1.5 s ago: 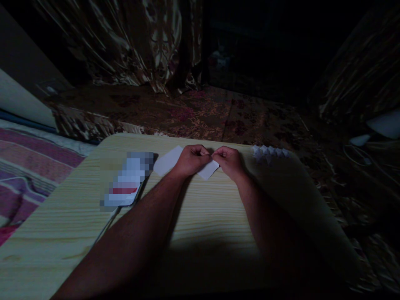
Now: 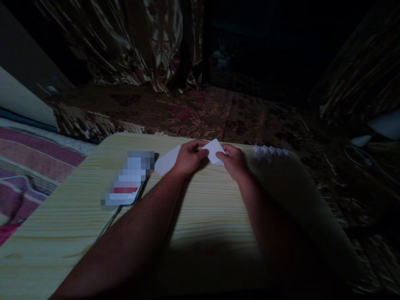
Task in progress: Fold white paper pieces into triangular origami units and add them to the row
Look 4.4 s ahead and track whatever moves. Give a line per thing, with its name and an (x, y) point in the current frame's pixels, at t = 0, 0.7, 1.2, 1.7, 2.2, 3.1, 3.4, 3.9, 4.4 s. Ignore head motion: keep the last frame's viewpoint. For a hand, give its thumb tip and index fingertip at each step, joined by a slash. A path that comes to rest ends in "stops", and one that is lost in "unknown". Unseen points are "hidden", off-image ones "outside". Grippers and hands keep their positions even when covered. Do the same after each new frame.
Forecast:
folded white paper piece: (214, 151) (215, 157) (213, 159) (210, 159) (210, 154) (211, 166) (210, 165) (209, 152) (211, 157)
left hand: (210, 152)/(210, 146) (207, 149)/(208, 148) (207, 149)/(208, 146) (205, 148)/(204, 144) (212, 151)/(210, 154) (214, 157)/(211, 160) (215, 156)/(211, 159) (213, 155)/(211, 145) (214, 157)/(213, 150)

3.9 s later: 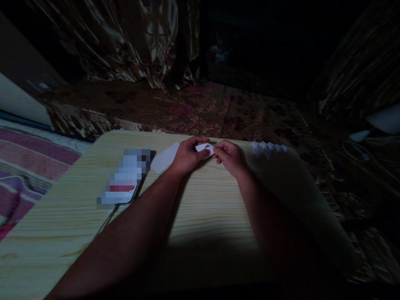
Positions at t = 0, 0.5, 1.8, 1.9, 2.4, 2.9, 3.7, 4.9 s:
folded white paper piece: (206, 149) (209, 154) stops

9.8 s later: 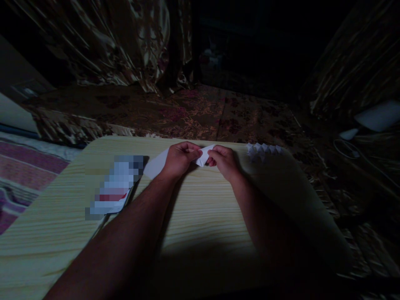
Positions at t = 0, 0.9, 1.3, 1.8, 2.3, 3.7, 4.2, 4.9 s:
folded white paper piece: (204, 155) (203, 153) (201, 152) (199, 149) (199, 149) (194, 152) (193, 156) (200, 149)
left hand: (203, 151)/(200, 151) (200, 150)/(197, 149) (198, 149)/(195, 149) (196, 148)/(193, 147) (196, 148)/(193, 148) (201, 156)/(201, 154) (199, 152)/(196, 151) (195, 146)/(195, 146)
right hand: (208, 152)/(210, 158) (204, 154)/(206, 160) (203, 157)/(205, 160) (201, 157)/(203, 161) (200, 156)/(203, 159) (202, 159)/(204, 165) (200, 160)/(202, 166) (205, 156)/(207, 162)

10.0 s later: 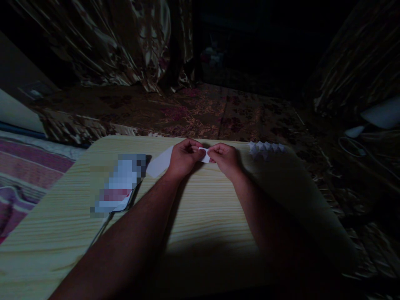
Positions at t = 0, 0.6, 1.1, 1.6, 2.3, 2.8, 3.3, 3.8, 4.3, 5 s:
left hand: (206, 151)/(202, 148) (205, 152)/(203, 151) (205, 152)/(203, 150) (205, 152)/(203, 151) (205, 153)/(203, 151) (205, 153)/(203, 151) (206, 153)/(204, 151) (207, 152)/(204, 151) (204, 151)/(203, 153) (206, 151)/(201, 156)

